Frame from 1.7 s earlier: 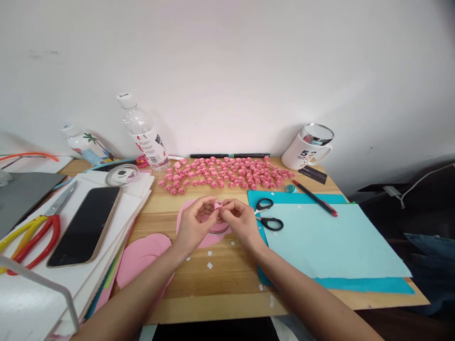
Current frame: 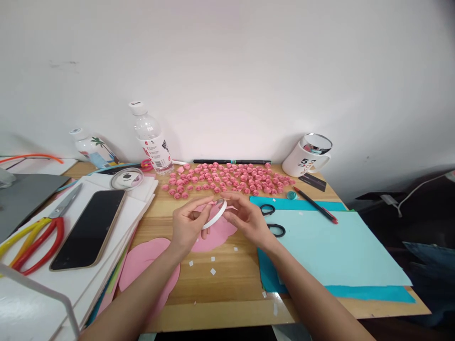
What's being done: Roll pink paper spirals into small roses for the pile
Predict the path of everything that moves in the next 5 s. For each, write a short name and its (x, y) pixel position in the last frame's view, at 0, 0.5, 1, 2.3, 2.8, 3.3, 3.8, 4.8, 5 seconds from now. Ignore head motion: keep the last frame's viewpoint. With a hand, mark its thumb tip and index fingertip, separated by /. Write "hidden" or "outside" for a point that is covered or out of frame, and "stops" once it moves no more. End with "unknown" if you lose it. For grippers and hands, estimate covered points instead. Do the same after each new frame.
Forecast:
small rolled pink paper rose: (213, 202) (211, 202) (214, 205) (196, 195) (192, 194) (190, 195) (193, 194) (205, 201) (209, 203)
thin white tape roll: (215, 213) (219, 212) (219, 225) (206, 217) (203, 215) (203, 214) (203, 214) (210, 217) (212, 218)
black-handled scissors: (269, 219) (269, 219) (269, 219) hidden (261, 225) (240, 247) (212, 233) (269, 222) (269, 225)
left hand: (213, 205)/(213, 199) (211, 205)/(212, 199) (215, 207)/(216, 202) (195, 202)/(197, 192) (191, 200)/(192, 190) (191, 199)/(191, 189) (192, 200)/(193, 191) (204, 204)/(207, 198) (209, 208)/(213, 203)
right hand: (226, 214)/(220, 200) (228, 206)/(222, 205) (225, 214)/(218, 212) (239, 216)/(235, 209) (280, 226)/(260, 214) (240, 254)/(236, 226) (211, 242)/(216, 226) (278, 225)/(264, 214) (285, 232)/(264, 217)

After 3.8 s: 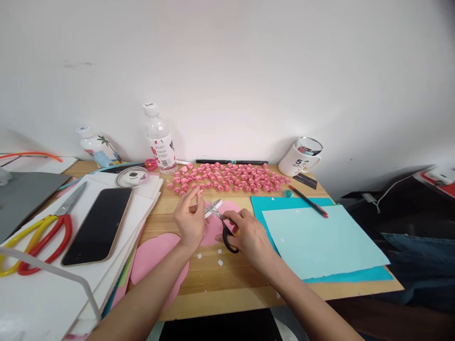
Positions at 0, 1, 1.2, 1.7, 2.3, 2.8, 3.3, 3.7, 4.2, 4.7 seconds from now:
small rolled pink paper rose: (201, 189) (213, 197) (216, 198) (220, 200) (221, 200) stops
thin white tape roll: (212, 208) (217, 211) (219, 213) (220, 219) stops
black-handled scissors: (223, 224) (272, 214) (271, 217) (277, 213) stops
left hand: (201, 195)/(202, 187) (212, 199)/(214, 194) (216, 203)/(220, 198) (222, 203)/(224, 200) (224, 201)/(224, 198) (224, 201)/(223, 197) (227, 204)/(228, 199) (226, 204)/(228, 198) (227, 205)/(227, 199) (224, 203)/(226, 196)
right hand: (218, 234)/(222, 220) (278, 218)/(265, 209) (285, 224)/(265, 212) (259, 212)/(257, 214) (259, 211)/(259, 216) (259, 208)/(261, 216) (241, 205)/(243, 213) (230, 204)/(228, 207) (230, 206)/(230, 210) (228, 205)/(232, 205)

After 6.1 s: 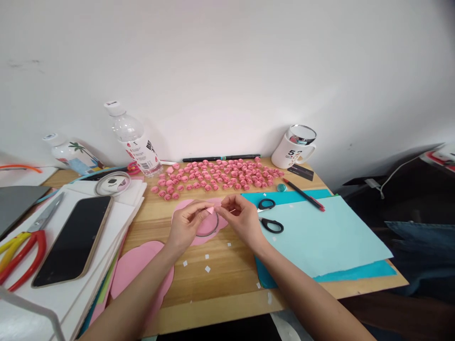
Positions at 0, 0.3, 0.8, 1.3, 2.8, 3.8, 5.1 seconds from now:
left hand: (211, 210)/(216, 208) (211, 210)/(216, 208) (210, 210)/(214, 206) (207, 207)/(208, 202) (209, 209)/(211, 205) (211, 211)/(213, 208) (215, 212)/(215, 205)
right hand: (216, 208)/(218, 206) (216, 209)/(214, 213) (217, 208)/(213, 213) (234, 200)/(229, 197) (217, 211)/(211, 214) (219, 212)/(212, 211) (215, 207)/(214, 204)

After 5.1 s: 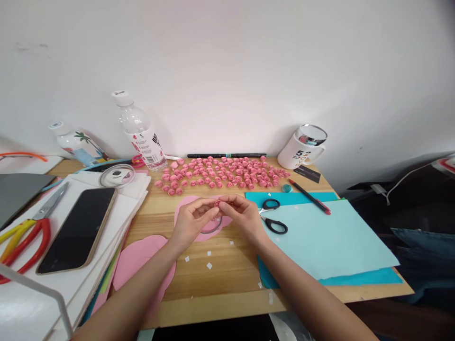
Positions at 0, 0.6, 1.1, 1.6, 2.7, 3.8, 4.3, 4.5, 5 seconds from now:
small rolled pink paper rose: (218, 204) (218, 205) (216, 203) (214, 201) (219, 205) (158, 186) (153, 194) stops
left hand: (219, 209)/(220, 202) (220, 210)/(222, 203) (216, 206)/(218, 201) (214, 205)/(216, 199) (219, 210)/(218, 205) (197, 226)/(205, 218) (195, 222)/(199, 214) (197, 221)/(200, 213) (197, 218)/(205, 215)
right hand: (220, 204)/(219, 201) (220, 204)/(220, 201) (227, 209)/(215, 207) (222, 210)/(211, 204) (221, 209)/(215, 198) (160, 192)/(160, 189) (150, 200)/(152, 194) (151, 200)/(153, 194) (150, 194)/(154, 192)

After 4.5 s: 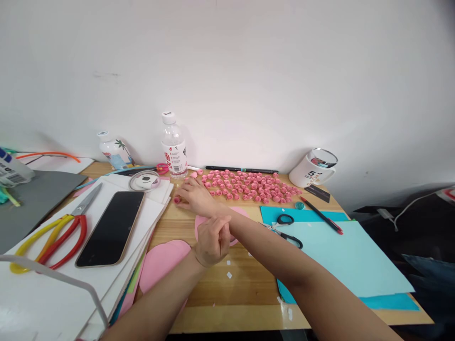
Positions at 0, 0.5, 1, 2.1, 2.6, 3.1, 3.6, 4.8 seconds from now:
thin white tape roll: (230, 230) (230, 230) (230, 230) (229, 232) (232, 239) stops
pink paper spiral: hidden hidden (243, 223) (254, 201) (247, 221) (244, 229) (241, 231) (241, 225)
left hand: (225, 226)/(232, 218) (226, 223)/(233, 221) (213, 211)/(213, 200) (224, 217)/(235, 217) (232, 204)/(232, 201) (238, 217)/(238, 219) (236, 212)/(236, 215) (232, 209)/(231, 209)
right hand: (176, 204)/(177, 199) (175, 198)/(177, 197) (226, 189)/(220, 190) (261, 201)/(259, 200) (252, 219)/(247, 205) (246, 219)/(244, 217) (244, 227)/(241, 217) (296, 233)/(283, 215)

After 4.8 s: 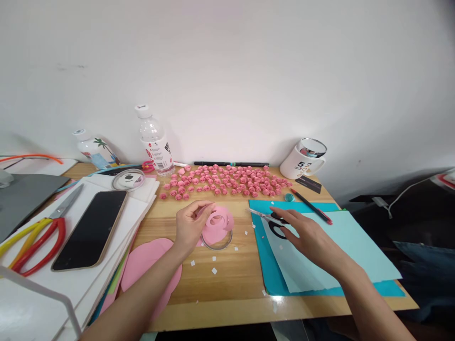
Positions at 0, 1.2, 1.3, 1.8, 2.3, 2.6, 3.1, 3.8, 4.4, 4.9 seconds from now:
black-handled scissors: (273, 222) (249, 241) (249, 241) (251, 242) (252, 242) (252, 243) (253, 243) (271, 221) stops
pink paper spiral: (219, 223) (220, 233) (220, 233) (221, 232) (221, 234) (221, 234) stops
left hand: (215, 206)/(214, 206) (222, 214)/(223, 214) (222, 214)/(223, 214) (222, 214)/(223, 214) (222, 214)/(222, 214) (222, 214)/(223, 214) (223, 215)/(223, 215) (221, 212)/(222, 215) (221, 209)/(218, 214) (224, 215)/(221, 218)
right hand: (281, 227)/(269, 209) (244, 252)/(247, 251) (244, 251)/(247, 252) (246, 254)/(252, 254) (247, 254)/(256, 253) (247, 255)/(255, 253) (246, 257)/(254, 255) (279, 228)/(271, 211) (225, 212)/(218, 212) (222, 216)/(222, 214)

